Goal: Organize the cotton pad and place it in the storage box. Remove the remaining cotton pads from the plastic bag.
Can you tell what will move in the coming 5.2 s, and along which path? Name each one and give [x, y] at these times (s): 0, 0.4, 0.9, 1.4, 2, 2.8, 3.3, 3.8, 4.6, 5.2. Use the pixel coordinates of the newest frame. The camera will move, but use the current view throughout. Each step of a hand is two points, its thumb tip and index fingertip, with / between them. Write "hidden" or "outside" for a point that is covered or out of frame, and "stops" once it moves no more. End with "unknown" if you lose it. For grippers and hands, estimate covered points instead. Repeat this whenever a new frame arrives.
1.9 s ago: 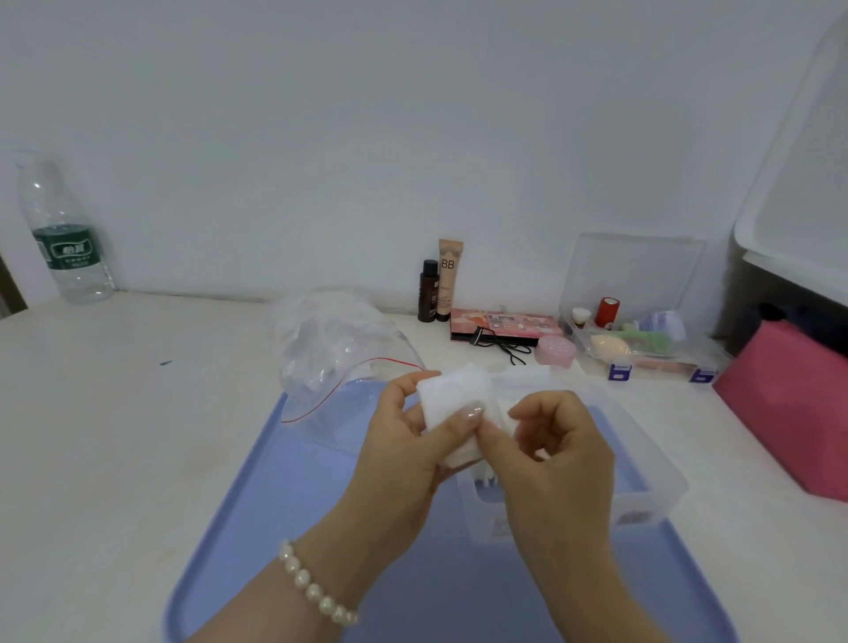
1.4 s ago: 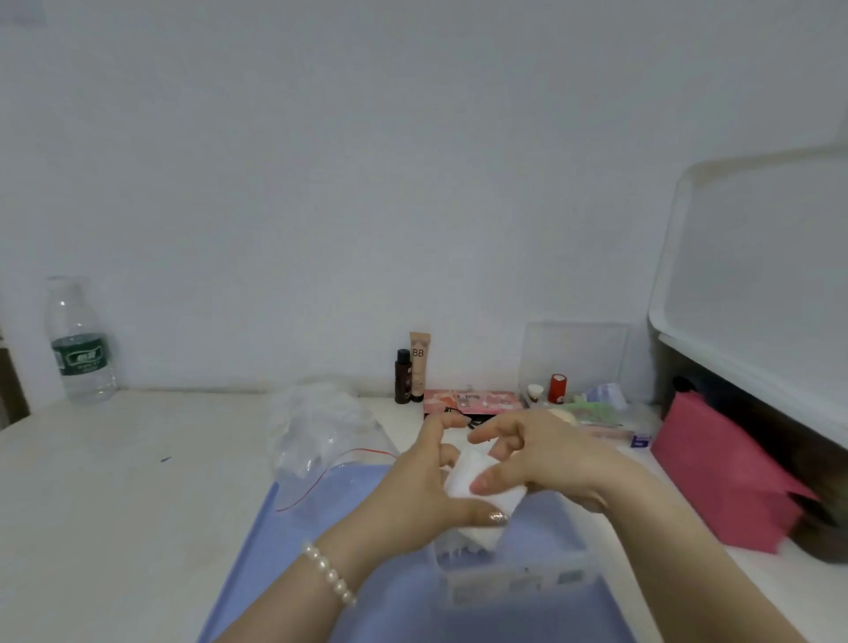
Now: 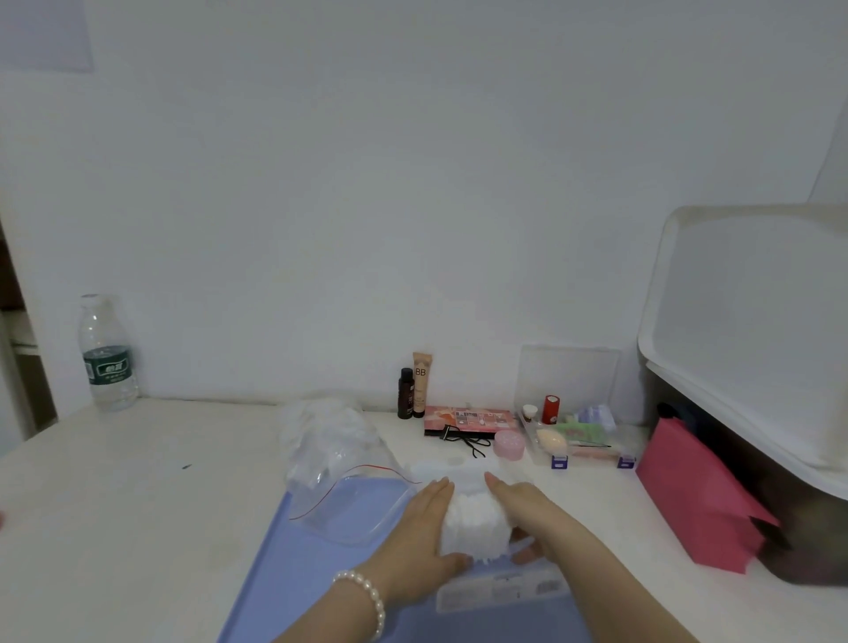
stack of white cotton pads: hidden hidden hidden hidden hidden [357, 482] [317, 480] [341, 452] [367, 431] [371, 395]
clear plastic zip bag with red seal: [342, 463] [342, 463] [325, 451] [319, 437] [323, 437] [328, 446] [328, 442] [316, 455] [299, 445] [299, 445]
left hand: [473, 549]/[450, 471] [432, 517]/[429, 518] [258, 502]/[289, 451] [272, 444]/[302, 399] [271, 447]/[298, 400] [277, 460]/[307, 405] [285, 457]/[313, 402] [295, 409]/[300, 419] [345, 410]/[383, 410] [358, 380]/[395, 384]
right hand: [488, 470]/[491, 503] [478, 471]/[502, 476] [359, 464]/[342, 476] [310, 452]/[316, 437] [319, 465]/[329, 454] [368, 483]/[364, 466] [332, 460]/[327, 459] [340, 451]/[342, 449] [399, 418]/[396, 405] [383, 407]/[383, 395]

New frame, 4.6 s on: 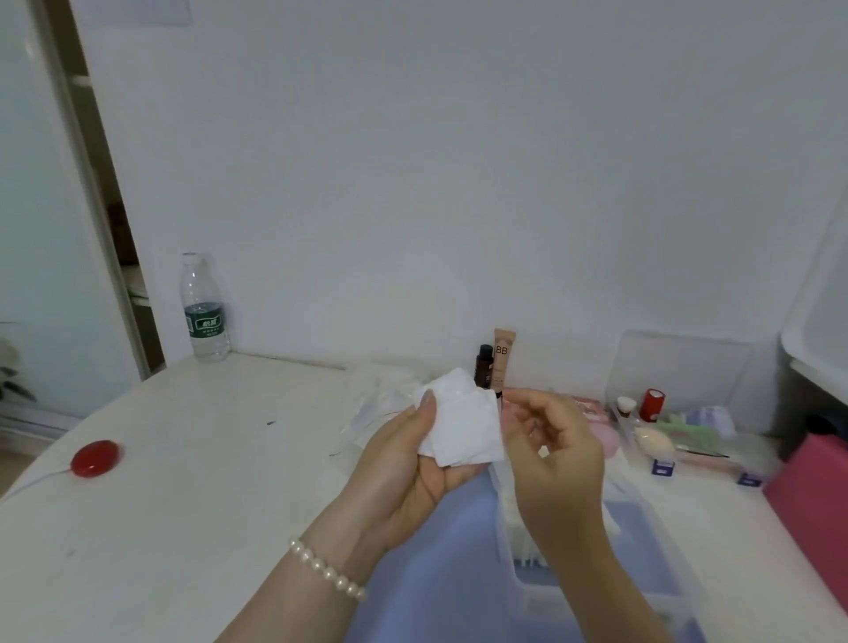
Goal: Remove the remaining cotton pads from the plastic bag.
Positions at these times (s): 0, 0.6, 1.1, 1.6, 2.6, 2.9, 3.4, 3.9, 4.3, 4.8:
stack of white cotton pads: [462, 419] [461, 376] [488, 368] [489, 378] [488, 376] [490, 375] [487, 379] [483, 379] [490, 380] [495, 375]
left hand: [438, 393]/[479, 396] [448, 359]/[488, 366] [465, 346]/[500, 356] [470, 355]/[507, 360] [472, 355]/[519, 367] [474, 359]/[514, 367] [472, 361]/[506, 366] [470, 362]/[499, 368] [471, 363]/[502, 369] [467, 362]/[514, 370]
right hand: [502, 410]/[500, 394] [475, 391]/[477, 378] [492, 373]/[498, 354] [493, 372]/[496, 343] [490, 372]/[510, 338] [487, 371]/[521, 345] [489, 370]/[509, 357] [498, 370]/[502, 374] [497, 374]/[510, 364] [493, 371]/[503, 369]

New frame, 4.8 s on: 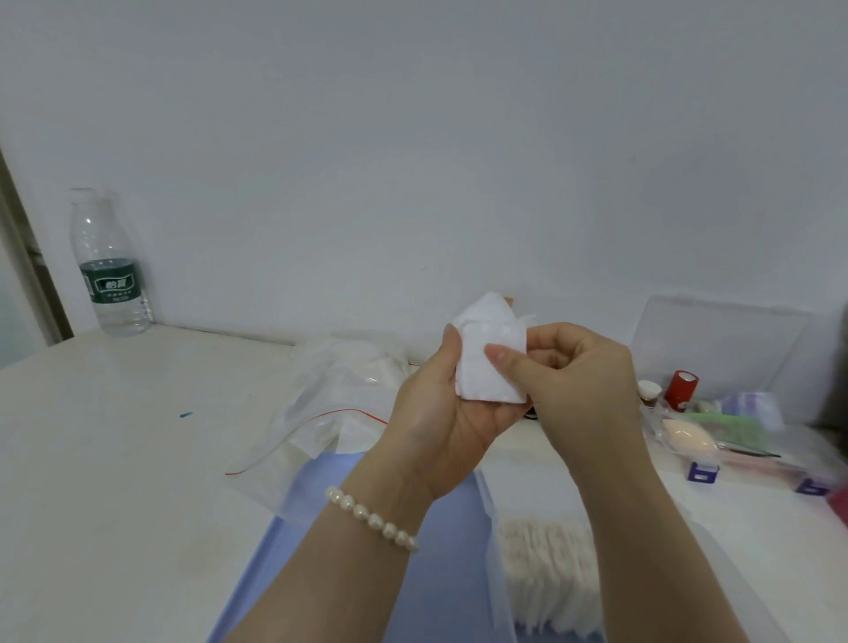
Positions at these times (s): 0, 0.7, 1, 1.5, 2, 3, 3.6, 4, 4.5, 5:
stack of white cotton pads: [490, 349] [505, 354] [500, 364] [499, 353] [529, 352] [574, 418] [646, 572] hidden hidden hidden
left hand: [448, 330]/[517, 342] [468, 341]/[502, 345] [475, 343]/[510, 349] [475, 335]/[515, 344] [492, 355]/[515, 345] [577, 456]/[617, 397] [610, 523]/[591, 465] [559, 551]/[536, 477] [554, 548]/[537, 479] [265, 467]/[285, 433]
right hand: [489, 342]/[504, 339] [534, 340]/[530, 335] [511, 356]/[519, 348] [506, 346]/[525, 326] [561, 325]/[565, 306] [541, 402]/[550, 387] [721, 547]/[707, 514] [651, 532]/[658, 542] [636, 487]/[637, 525] [361, 503]/[350, 506]

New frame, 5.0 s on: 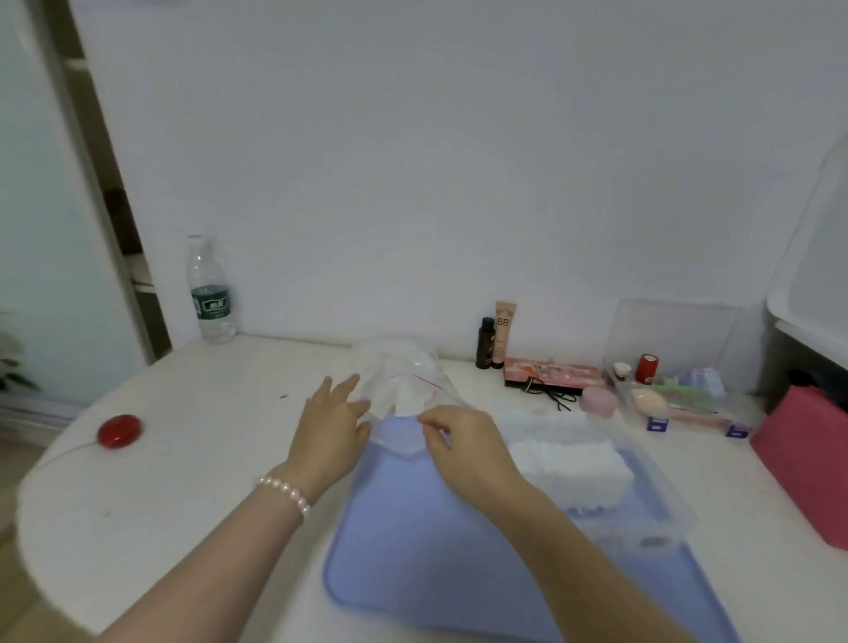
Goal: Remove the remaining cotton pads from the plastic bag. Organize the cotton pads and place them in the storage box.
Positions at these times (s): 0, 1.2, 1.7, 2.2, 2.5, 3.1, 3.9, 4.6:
stack of white cotton pads: hidden hidden [446, 418] [461, 415] [460, 430] [480, 412] [485, 427] [499, 436]
left hand: [365, 415]/[372, 397] [352, 404]/[374, 372] [376, 421]/[388, 399] [473, 422]/[471, 407] [456, 410]/[472, 414] [481, 390]/[491, 387] [471, 397]/[482, 401] [510, 426]/[498, 406]
right hand: [432, 423]/[423, 430] [404, 418]/[400, 401] [454, 418]/[463, 412] [470, 409]/[459, 409] [472, 412]/[481, 403] [514, 376]/[520, 416] [554, 414]/[544, 416] [546, 430]/[557, 414]

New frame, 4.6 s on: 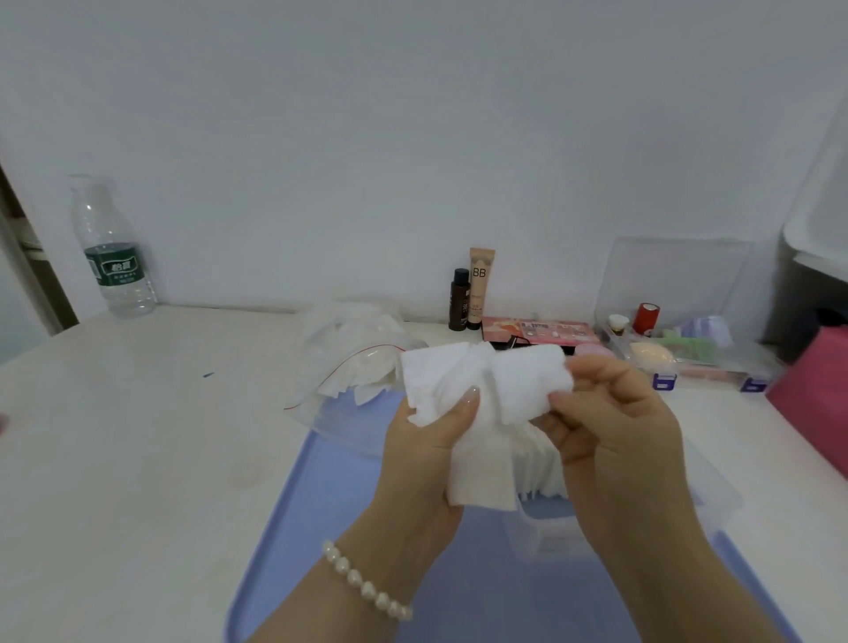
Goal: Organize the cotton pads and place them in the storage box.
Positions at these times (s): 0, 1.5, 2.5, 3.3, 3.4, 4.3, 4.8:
stack of white cotton pads: [480, 408] [498, 427] [495, 427] [491, 433] [498, 435] [500, 454] [489, 418]
left hand: [494, 393]/[476, 368] [469, 378]/[512, 386] [456, 383]/[528, 398] [473, 399]/[528, 407] [476, 399]/[528, 411] [468, 399]/[523, 430] [453, 383]/[505, 389]
right hand: [545, 395]/[562, 372] [535, 381]/[543, 379] [494, 422]/[514, 398] [494, 414]/[519, 412] [509, 404]/[529, 406] [496, 476]/[495, 460] [509, 446]/[532, 428]

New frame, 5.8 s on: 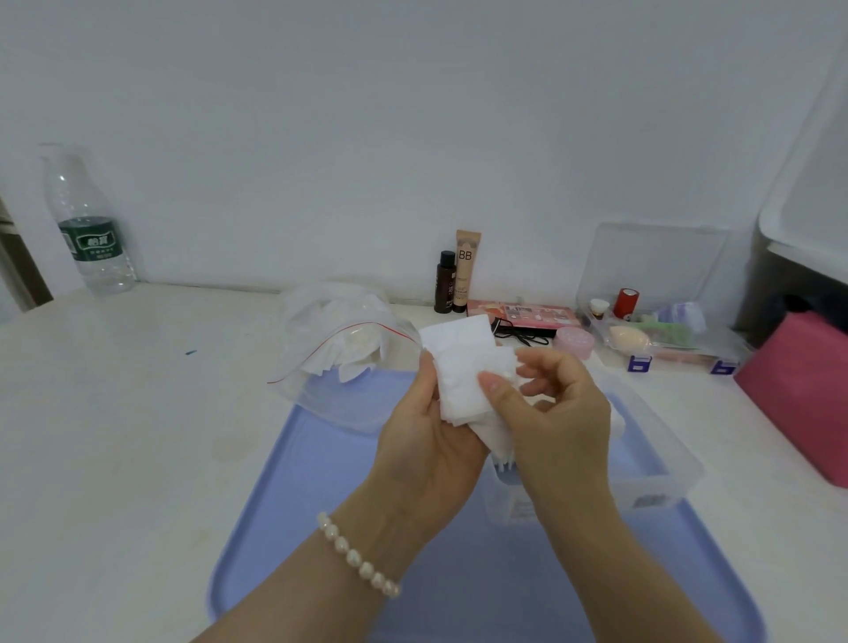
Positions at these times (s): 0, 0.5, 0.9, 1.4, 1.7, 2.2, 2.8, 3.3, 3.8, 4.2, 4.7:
stack of white cotton pads: [473, 379] [480, 373] [515, 374] [514, 381] [500, 390] [502, 385] [526, 383] [500, 418] [498, 407] [517, 441] [501, 415]
left hand: [430, 356]/[499, 354] [431, 359]/[480, 351] [471, 385]/[506, 385] [500, 409]/[520, 402] [486, 403]/[524, 406] [476, 404]/[521, 395] [480, 400]/[499, 391] [478, 397]/[505, 394] [506, 384]/[524, 377] [558, 422]/[534, 400] [544, 461]/[503, 410]
right hand: [484, 369]/[510, 351] [501, 359]/[521, 360] [537, 347]/[555, 350] [525, 348]/[548, 351] [509, 358]/[532, 363] [513, 357]/[539, 364] [563, 352]/[537, 325] [498, 397]/[498, 345] [537, 328]/[531, 308] [554, 324]/[466, 370] [473, 433]/[490, 416]

